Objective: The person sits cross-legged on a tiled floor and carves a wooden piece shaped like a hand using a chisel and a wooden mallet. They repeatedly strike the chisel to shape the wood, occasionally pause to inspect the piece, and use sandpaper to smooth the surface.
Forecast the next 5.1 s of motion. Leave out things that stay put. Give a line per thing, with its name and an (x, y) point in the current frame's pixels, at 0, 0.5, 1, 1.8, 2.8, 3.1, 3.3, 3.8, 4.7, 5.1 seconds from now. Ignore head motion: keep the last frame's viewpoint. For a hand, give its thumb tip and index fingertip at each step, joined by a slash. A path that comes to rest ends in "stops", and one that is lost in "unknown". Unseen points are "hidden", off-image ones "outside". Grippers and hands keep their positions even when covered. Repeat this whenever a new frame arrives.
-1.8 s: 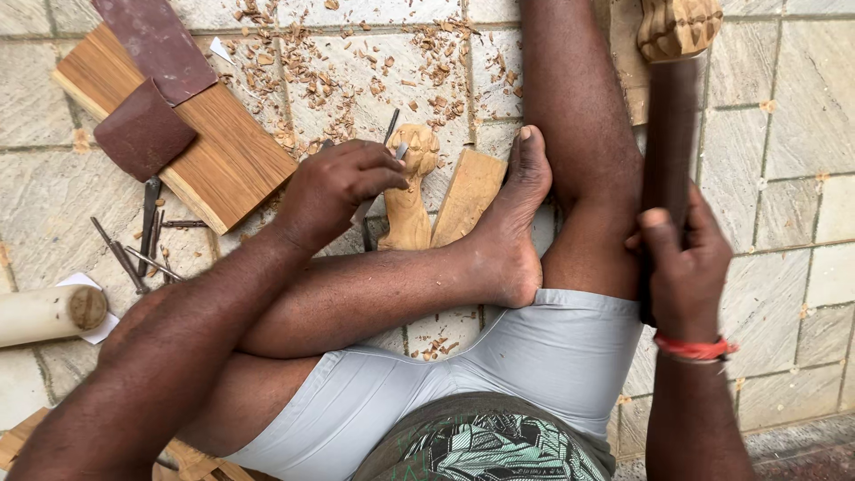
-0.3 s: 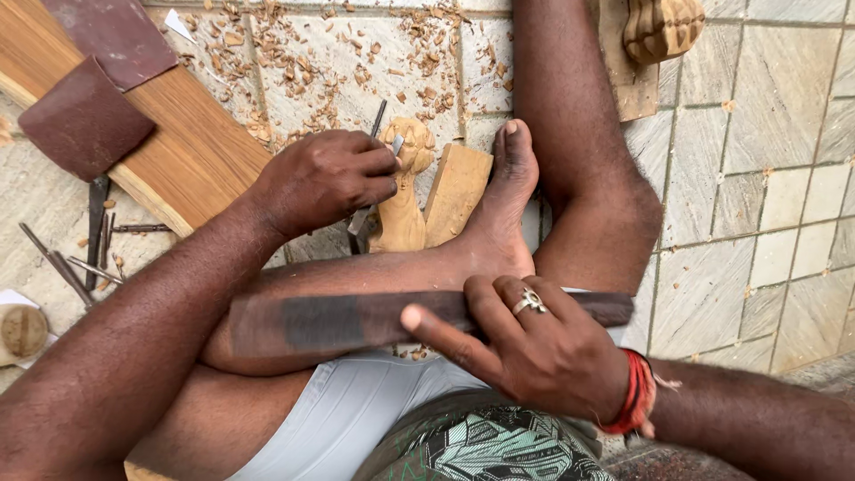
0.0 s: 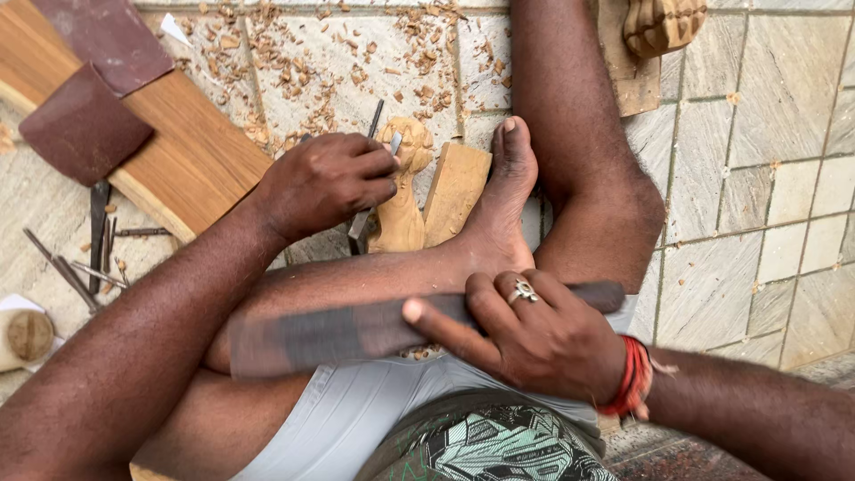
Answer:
dark wooden mallet bar: (427, 326) (430, 329) (434, 281) (453, 288) (451, 314) (439, 336) (460, 263) (465, 281) (501, 295) (496, 314)
narrow steel chisel: (375, 186) (373, 185) (378, 194) (376, 195) (373, 197) (376, 197) (382, 195) (388, 199) (376, 204) (397, 204)
left hand: (380, 175)/(379, 184) (370, 180)/(372, 187) (378, 188)/(378, 191) (377, 181)/(379, 192) (374, 185)/(377, 191) (379, 191)/(381, 197) (373, 197)/(380, 197) (391, 190)/(385, 198) (385, 188)/(390, 189) (394, 206)/(393, 208)
right hand: (465, 319)/(417, 287) (483, 340)/(444, 295) (477, 298)/(454, 250) (492, 298)/(471, 254) (496, 339)/(479, 271) (488, 335)/(467, 282) (484, 297)/(484, 232) (514, 276)/(494, 243) (531, 304)/(536, 258) (534, 300)/(532, 255)

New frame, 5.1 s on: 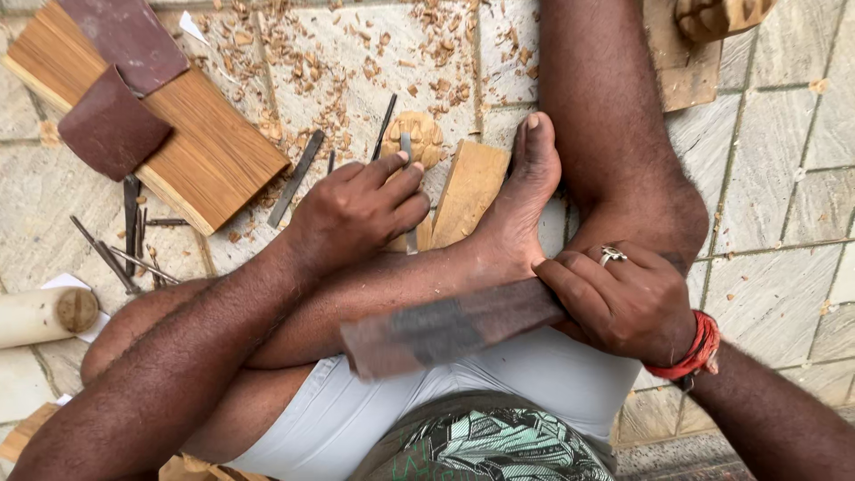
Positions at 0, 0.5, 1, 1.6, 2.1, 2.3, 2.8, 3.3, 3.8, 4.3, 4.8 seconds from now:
dark wooden mallet bar: (501, 313) (518, 303) (497, 324) (494, 256) (492, 244) (498, 265) (728, 229) (688, 355) (688, 355) hidden hidden
narrow steel chisel: (409, 194) (407, 196) (403, 191) (402, 186) (397, 179) (392, 176) (309, 123) (441, 309) (426, 288) (430, 217) (351, 184)
flat maroon sandpaper sheet: (127, 35) (127, 35) (127, 35) (127, 35) (127, 35) (127, 35) (127, 35) (127, 35) (127, 35) (127, 35) (91, 29)
curled maroon sandpaper piece: (114, 123) (114, 123) (114, 123) (114, 123) (114, 123) (114, 123) (114, 123) (114, 123) (114, 123) (109, 140) (41, 203)
left hand: (406, 196)/(404, 197) (403, 196)/(403, 197) (401, 190)/(399, 193) (400, 195)/(398, 197) (394, 174)/(406, 176) (393, 161)/(396, 167) (327, 129)/(331, 126) (445, 314)/(455, 303) (432, 365)/(435, 357) (186, 109)/(153, 109) (204, 124)/(167, 65)
right hand: (544, 301)/(543, 254) (557, 269)/(547, 243) (535, 283)/(523, 258) (533, 248)/(526, 217) (523, 262)/(537, 214) (516, 272)/(543, 223) (655, 277)/(681, 274) (689, 317)/(708, 318) (440, 265)/(426, 253) (428, 230)/(427, 207) (344, 198)/(336, 179)

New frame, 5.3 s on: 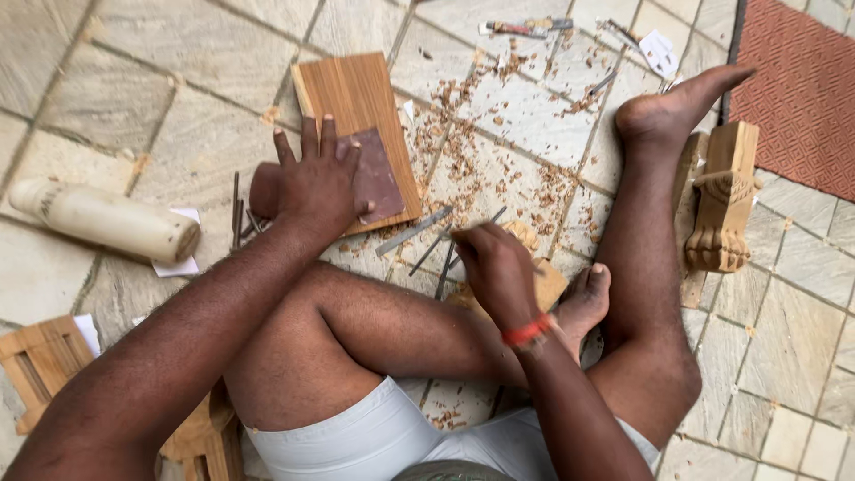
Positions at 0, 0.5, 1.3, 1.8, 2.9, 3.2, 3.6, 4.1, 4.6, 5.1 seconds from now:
narrow steel chisel: (465, 240) (442, 198) (444, 203) hidden (446, 184) (453, 119) (517, 307) (578, 442) (591, 466) outside
flat maroon sandpaper sheet: (367, 176) (360, 170) (363, 163) (368, 164) (367, 159) (382, 174) (381, 193) (392, 201) stops
left hand: (371, 211)/(350, 142) (374, 214)/(355, 141) (371, 203)/(365, 130) (362, 189)/(356, 122) (373, 199)/(356, 123) (386, 214)/(369, 134) (437, 213)/(407, 174) (592, 470)/(604, 448) outside/(617, 470) outside/(612, 458)
right hand: (458, 244)/(455, 237) (395, 185)/(403, 185) (398, 191)/(402, 194) (404, 162)/(410, 166) (401, 176)/(404, 179) (406, 100)/(408, 104) (541, 277)/(523, 279) (582, 424)/(559, 411) (593, 448)/(570, 434) outside/(586, 477)

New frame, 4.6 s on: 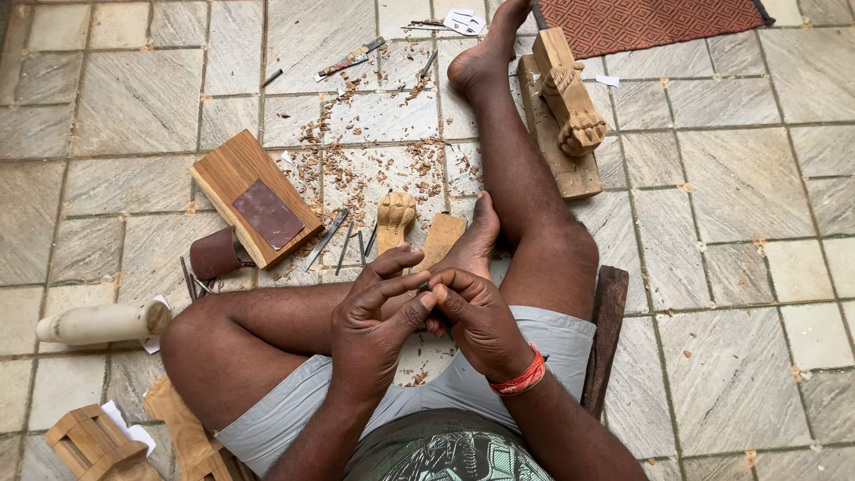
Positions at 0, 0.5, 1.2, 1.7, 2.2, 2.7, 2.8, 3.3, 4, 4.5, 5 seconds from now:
dark wooden mallet bar: (604, 337) (604, 337) (604, 337) (604, 337) (604, 337) (604, 337) (604, 337) (604, 337) (664, 298) (446, 343) (444, 317)
narrow steel chisel: (433, 297) (426, 310) (420, 324) (415, 326) (452, 349) (456, 362) (439, 358) (347, 210) (400, 246) stops
left hand: (433, 304)/(430, 280) (411, 317)/(399, 266) (415, 329)/(409, 285) (408, 335)/(406, 299) (397, 329)/(414, 334) (441, 367)/(441, 381) (446, 361)/(448, 379) (379, 215)/(378, 220) (399, 252)/(410, 244) stops
right hand: (444, 288)/(427, 289) (438, 314)/(429, 305) (432, 334)/(425, 322) (429, 342)/(424, 331) (425, 374)/(413, 372) (434, 414)/(438, 408) (436, 406)/(436, 401) (616, 320)/(652, 303) (609, 302)/(633, 282) (474, 300)/(462, 266) (467, 294)/(460, 263)

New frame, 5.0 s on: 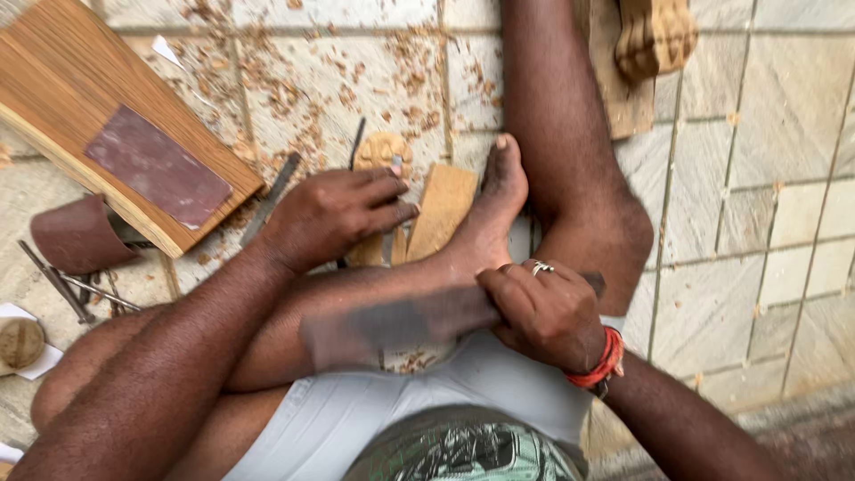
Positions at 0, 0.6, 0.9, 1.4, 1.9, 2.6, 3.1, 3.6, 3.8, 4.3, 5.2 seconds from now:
dark wooden mallet bar: (448, 314) (430, 327) (427, 320) (422, 321) (433, 285) (425, 310) (430, 328) (460, 356) (501, 362) (513, 306) (500, 252)
narrow steel chisel: (391, 211) (389, 206) (391, 201) (385, 207) (387, 204) (390, 194) (385, 217) (402, 218) (406, 216) (402, 212) (396, 206)
left hand: (384, 213)/(405, 204) (385, 208)/(407, 203) (383, 202)/(407, 196) (383, 201)/(402, 204) (379, 213)/(408, 208) (381, 197)/(406, 196) (381, 211)/(402, 207) (397, 227)/(416, 209) (404, 229)/(420, 206) (397, 219)/(414, 202) (395, 212)/(414, 199)
right hand: (489, 305)/(486, 269) (474, 303)/(472, 271) (481, 302)/(477, 267) (463, 325)/(469, 289) (477, 310)/(476, 270) (470, 310)/(475, 276) (463, 343)/(473, 312) (502, 336)/(497, 295) (525, 305)/(518, 282) (514, 275)/(539, 244) (519, 240)/(537, 230)

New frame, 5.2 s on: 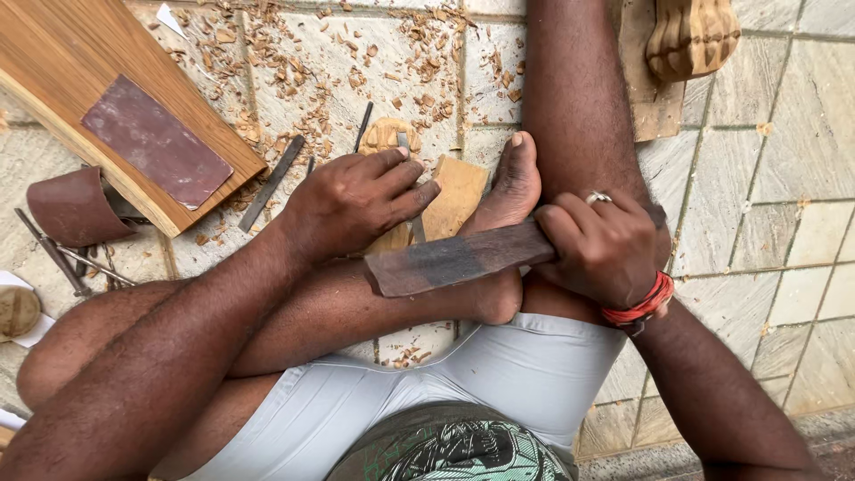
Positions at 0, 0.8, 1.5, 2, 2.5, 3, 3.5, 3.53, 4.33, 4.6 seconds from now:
dark wooden mallet bar: (514, 246) (515, 294) (597, 219) (658, 264) (644, 255) (668, 254) (666, 257) (665, 257) (642, 246) (645, 242)
narrow steel chisel: (412, 190) (403, 197) (338, 91) (301, 130) (285, 148) (330, 150) stops
wide flat steel chisel: (271, 183) (271, 183) (271, 183) (271, 183) (271, 183) (279, 169) (278, 154) (275, 158) (392, 193) (392, 185)
left hand: (409, 195)/(430, 182) (398, 204)/(414, 195) (345, 84)/(350, 76) (317, 133)/(304, 119) (291, 173)/(276, 155) (286, 160)/(282, 160) (276, 127)/(263, 113) (279, 126)/(267, 114) (413, 216)/(421, 203) (414, 221)/(412, 207)
right hand: (536, 235)/(557, 227) (523, 277)/(553, 252) (591, 243)/(621, 230) (605, 295)/(627, 287) (595, 281)/(625, 276) (609, 284)/(636, 288) (607, 285)/(639, 277) (606, 284)/(638, 277) (596, 271)/(636, 277) (598, 271)/(638, 276)

